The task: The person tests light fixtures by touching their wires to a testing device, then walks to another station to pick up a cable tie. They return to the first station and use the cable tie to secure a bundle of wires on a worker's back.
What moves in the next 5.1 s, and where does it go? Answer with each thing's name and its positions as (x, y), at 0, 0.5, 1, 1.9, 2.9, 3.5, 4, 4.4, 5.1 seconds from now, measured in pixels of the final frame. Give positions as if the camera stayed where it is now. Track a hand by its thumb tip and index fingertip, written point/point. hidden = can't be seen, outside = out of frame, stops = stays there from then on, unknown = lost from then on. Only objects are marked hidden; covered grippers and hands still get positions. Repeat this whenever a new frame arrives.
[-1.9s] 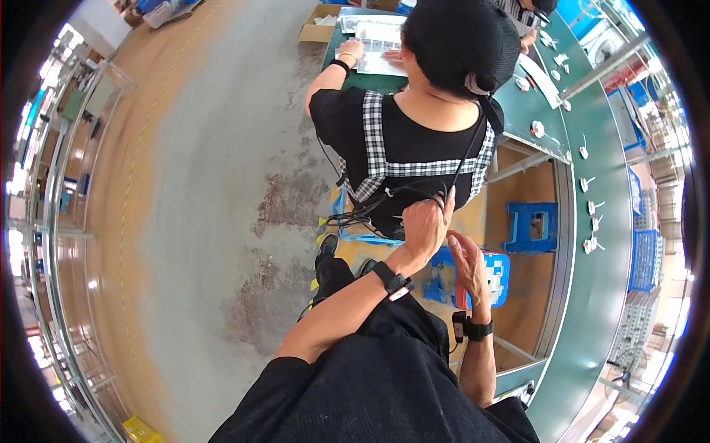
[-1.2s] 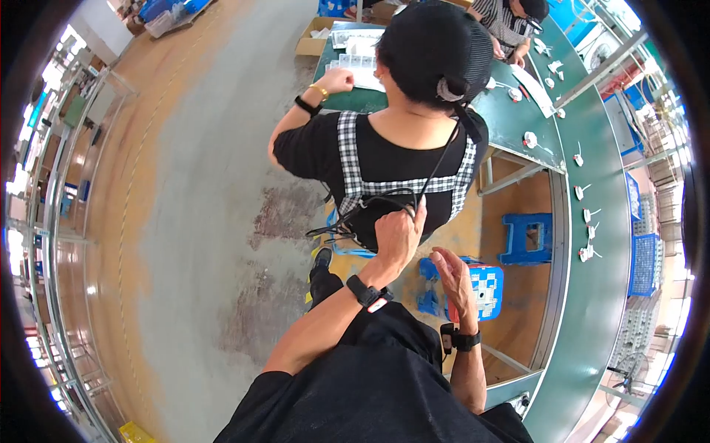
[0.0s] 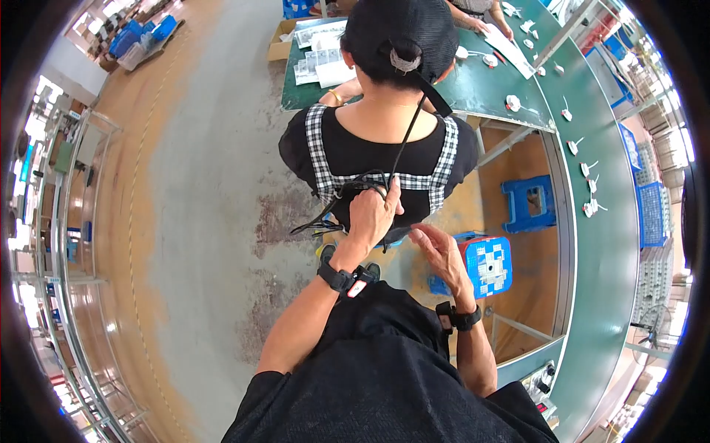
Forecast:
black cable bundle: (357, 188) (359, 190) (354, 192) (321, 207) hidden hidden hidden hidden hidden
left hand: (399, 182)/(395, 213) (400, 185)/(391, 213) (398, 189)/(391, 211) (223, 256)/(231, 253) (105, 184)/(108, 187) (100, 107)/(101, 109) (100, 98)/(101, 101) (102, 87)/(103, 89) (89, 88)/(90, 90)
right hand: (417, 233)/(415, 228) (400, 230)/(399, 221) (414, 231)/(415, 221) (303, 262)/(313, 259) (201, 137)/(205, 137) (154, 88)/(155, 90) (152, 57)/(153, 57) (131, 54)/(132, 54) (121, 58)/(123, 57)

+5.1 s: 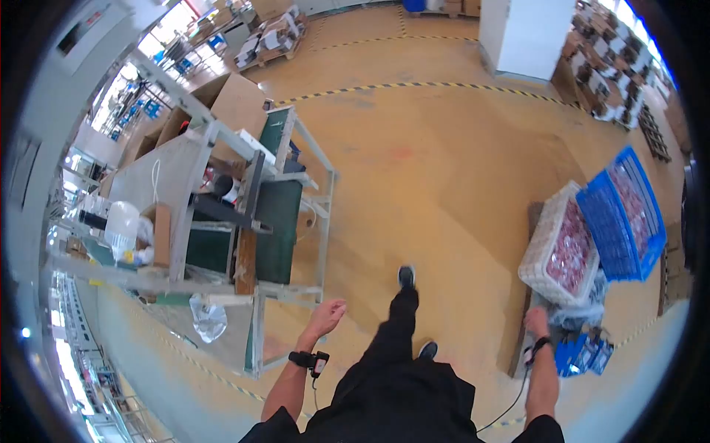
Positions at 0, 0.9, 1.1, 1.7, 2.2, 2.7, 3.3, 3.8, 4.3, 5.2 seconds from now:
white cable tie: hidden hidden hidden hidden hidden (133, 169) (133, 169) (126, 164) (135, 116) (223, 22)
left hand: (348, 309)/(347, 305) (326, 94)/(325, 101) (309, 86)/(308, 92) (257, 74)/(255, 79) (214, 77)/(215, 83) (170, 103)/(170, 108) (154, 126)/(156, 130) (145, 126)/(147, 129) (139, 109)/(139, 112) (220, 19)/(221, 23)
right hand: (525, 314)/(525, 318) (459, 89)/(462, 91) (414, 46)/(417, 47) (320, 45)/(326, 48) (236, 66)/(240, 65) (195, 106)/(197, 105) (137, 155)/(136, 156) (125, 162)/(125, 164) (134, 113)/(135, 113) (222, 19)/(223, 20)

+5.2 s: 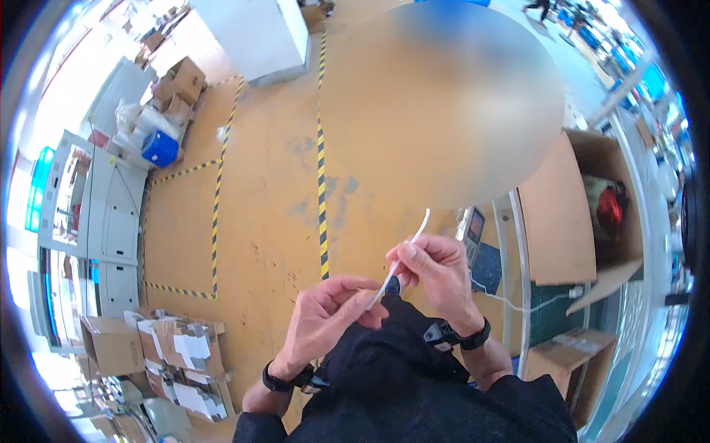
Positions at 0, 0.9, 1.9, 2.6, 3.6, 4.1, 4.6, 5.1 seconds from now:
white cable tie: (402, 255) (436, 9) (573, 33) (642, 96) hidden hidden hidden hidden
left hand: (363, 292)/(376, 289) (410, 6)/(415, 7) (566, 27)/(567, 29) (639, 88)/(640, 92) unknown
right hand: (403, 247)/(390, 258) (443, 2)/(438, 5) (585, 37)/(582, 36) (649, 102)/(647, 100) unknown

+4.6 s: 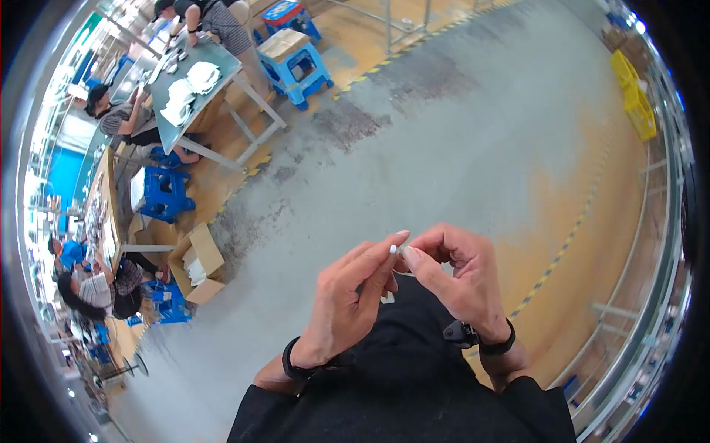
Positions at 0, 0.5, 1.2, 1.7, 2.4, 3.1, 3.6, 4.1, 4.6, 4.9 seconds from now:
white cable tie: (397, 268) (377, 22) outside outside outside outside outside stops
left hand: (390, 261)/(405, 239) (372, 30)/(379, 15) outside outside outside outside outside outside outside outside
right hand: (412, 253)/(408, 257) (382, 13)/(381, 20) outside outside outside outside outside stops

